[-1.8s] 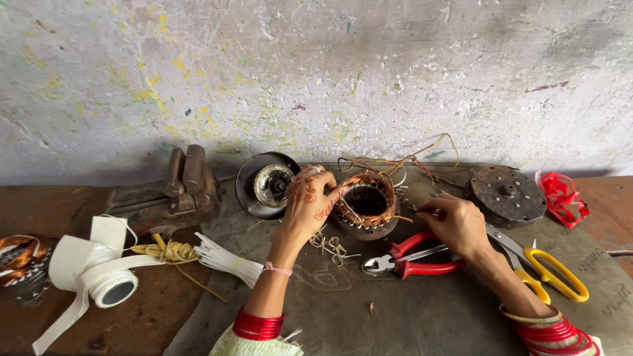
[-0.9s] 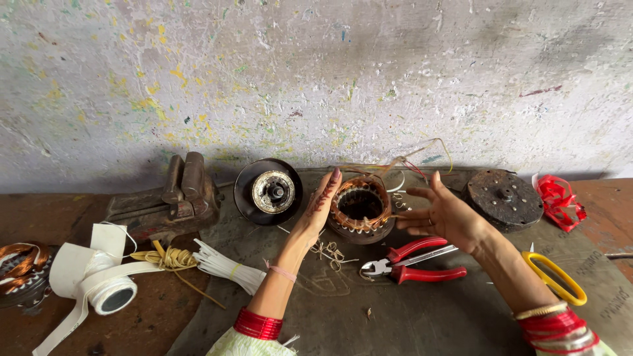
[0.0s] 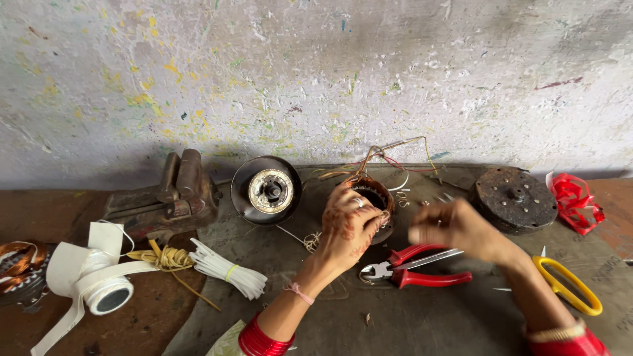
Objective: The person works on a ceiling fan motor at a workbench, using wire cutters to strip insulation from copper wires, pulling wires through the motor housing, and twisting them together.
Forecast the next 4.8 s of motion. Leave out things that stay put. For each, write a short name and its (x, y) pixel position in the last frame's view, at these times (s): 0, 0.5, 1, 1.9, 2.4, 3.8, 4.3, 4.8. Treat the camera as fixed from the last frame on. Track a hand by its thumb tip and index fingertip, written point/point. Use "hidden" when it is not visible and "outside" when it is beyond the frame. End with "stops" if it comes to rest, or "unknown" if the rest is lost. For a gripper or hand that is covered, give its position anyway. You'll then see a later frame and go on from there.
red-handled wire cutters: (404, 271) (400, 272) (423, 259) (420, 220) (418, 221) (411, 265) stops
left hand: (386, 219)/(382, 214) (378, 205)/(374, 201) (377, 204)/(374, 205) (377, 208)/(376, 213) (378, 207)/(376, 217) (361, 254)/(352, 256) (388, 236)/(374, 213) (377, 220)/(375, 218)
right hand: (414, 239)/(412, 233) (441, 287)/(402, 244) (435, 255)/(429, 229) (432, 225)/(430, 195) (433, 226)/(432, 200) (413, 291)/(421, 241) (415, 246)/(422, 239) (417, 243)/(425, 240)

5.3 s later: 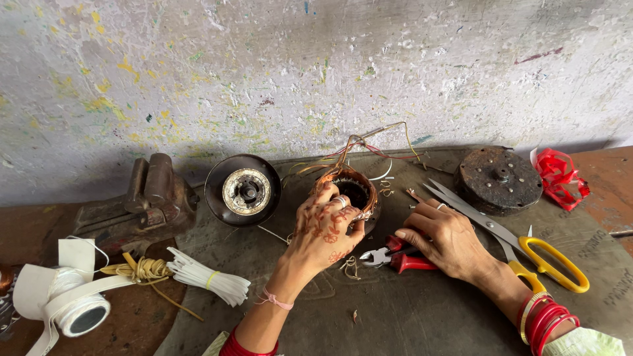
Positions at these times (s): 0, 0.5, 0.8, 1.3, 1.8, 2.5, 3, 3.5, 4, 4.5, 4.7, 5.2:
copper-wound fan motor stator: (348, 199) (347, 198) (347, 199) (347, 199) (349, 199) (350, 202) (348, 201) (350, 205) (341, 210) stops
red-handled wire cutters: (399, 257) (399, 257) (399, 257) (399, 257) (399, 257) (399, 257) (399, 257) (400, 257) (400, 260) (399, 260) (410, 261) (425, 239)
left hand: (361, 222)/(354, 213) (361, 220)/(354, 218) (361, 218)/(352, 212) (364, 214)/(356, 210) (357, 209)/(352, 208) (360, 205)/(340, 202) (360, 208)/(357, 207) (361, 216)/(352, 208) (349, 213)/(334, 195) (330, 198)/(329, 194) (367, 230)/(352, 213) (353, 218)/(345, 212)
right hand: (400, 236)/(409, 232) (400, 236)/(409, 231) (400, 235)/(410, 231) (400, 235)/(411, 231) (400, 235)/(411, 231) (403, 237)/(410, 232) (402, 237)/(411, 232) (401, 281)/(398, 239) (444, 277)/(396, 229) (436, 278)/(405, 230) (427, 264)/(412, 238) (442, 241)/(425, 209)

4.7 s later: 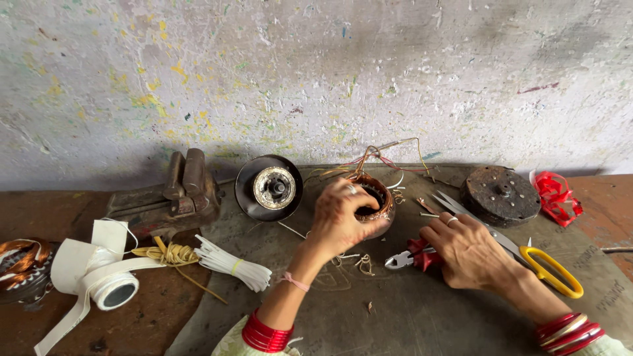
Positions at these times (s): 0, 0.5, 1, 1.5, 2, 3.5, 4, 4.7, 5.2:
red-handled wire cutters: (421, 255) (435, 237) (417, 211) (408, 207) (406, 210) (403, 255) (397, 255) stops
left hand: (387, 223)/(374, 208) (376, 211)/(368, 206) (376, 206)/(369, 208) (380, 208)/(374, 211) (378, 203)/(376, 206) (345, 194)/(339, 212) (326, 190)/(324, 182) (376, 218)/(368, 205) (369, 210)/(365, 208)
right hand: (437, 258)/(424, 234) (450, 239)/(437, 209) (419, 211)/(419, 181) (418, 217)/(414, 178) (417, 218)/(412, 186) (398, 253)/(406, 228) (405, 246)/(409, 221) (404, 224)/(411, 224) (400, 217)/(398, 203)

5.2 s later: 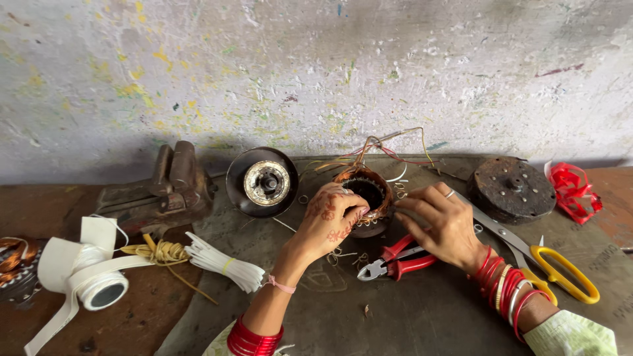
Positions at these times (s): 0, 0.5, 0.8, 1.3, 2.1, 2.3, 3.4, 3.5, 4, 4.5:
left hand: (367, 210)/(363, 208) (351, 212)/(363, 198) (371, 224)/(361, 214) (374, 212)/(365, 211) (369, 218)/(364, 210) (370, 221)/(363, 220) (365, 205)/(362, 195) (365, 203)/(359, 191) (368, 206)/(361, 194) (370, 203)/(363, 201)
right hand: (401, 218)/(400, 203) (383, 226)/(372, 211) (378, 206)/(375, 199) (391, 200)/(386, 192) (389, 203)/(388, 194) (389, 203)/(388, 194) (391, 215)/(379, 206) (391, 216)/(379, 206) (389, 216)/(379, 203) (378, 220)/(379, 209)

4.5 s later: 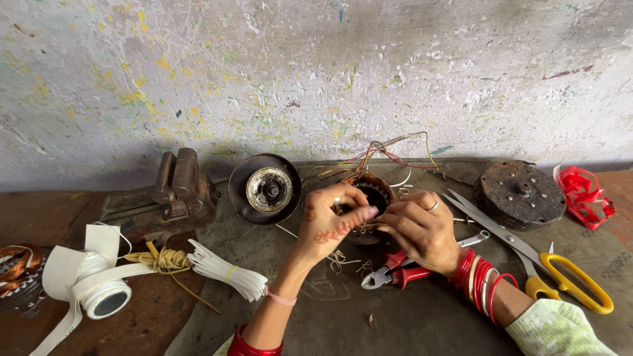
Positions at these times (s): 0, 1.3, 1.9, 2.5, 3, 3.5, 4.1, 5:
red-handled wire cutters: (401, 271) (405, 274) (414, 245) (410, 218) (401, 222) (400, 226) (404, 239) (389, 272)
short piece of beige binding string: hidden (352, 230) (353, 223) (354, 224) (357, 224) (355, 226) (356, 232) (338, 288)
left hand: (373, 211)/(366, 209) (337, 228)/(338, 227) (349, 210)/(349, 211) (352, 204)/(351, 208) (356, 206)/(356, 212) (359, 207)/(356, 215) (349, 202)/(350, 208) (361, 229)/(354, 222)
right hand: (382, 228)/(382, 217) (447, 277)/(401, 243) (420, 237)/(413, 208) (434, 235)/(424, 184) (421, 241)/(415, 188) (416, 234)/(418, 207) (410, 243)/(412, 215) (410, 244)/(414, 236)

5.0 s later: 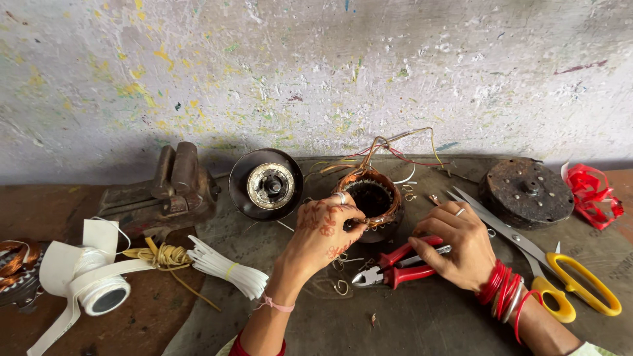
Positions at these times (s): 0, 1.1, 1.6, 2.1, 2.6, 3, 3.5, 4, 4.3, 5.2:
left hand: (366, 226)/(359, 220) (362, 213)/(359, 215) (362, 213)/(357, 213) (366, 209)/(355, 210) (365, 206)/(353, 193) (361, 197)/(341, 186) (353, 192)/(351, 183) (359, 242)/(359, 209) (381, 248)/(373, 211) (369, 204)/(364, 202)
right hand: (416, 243)/(421, 234) (371, 221)/(369, 213) (387, 206)/(380, 198) (382, 211)/(377, 201) (380, 214)/(376, 202) (377, 216)/(371, 203) (387, 210)/(385, 205) (395, 203)/(394, 199) (399, 194)/(397, 191) (406, 200)/(400, 193)

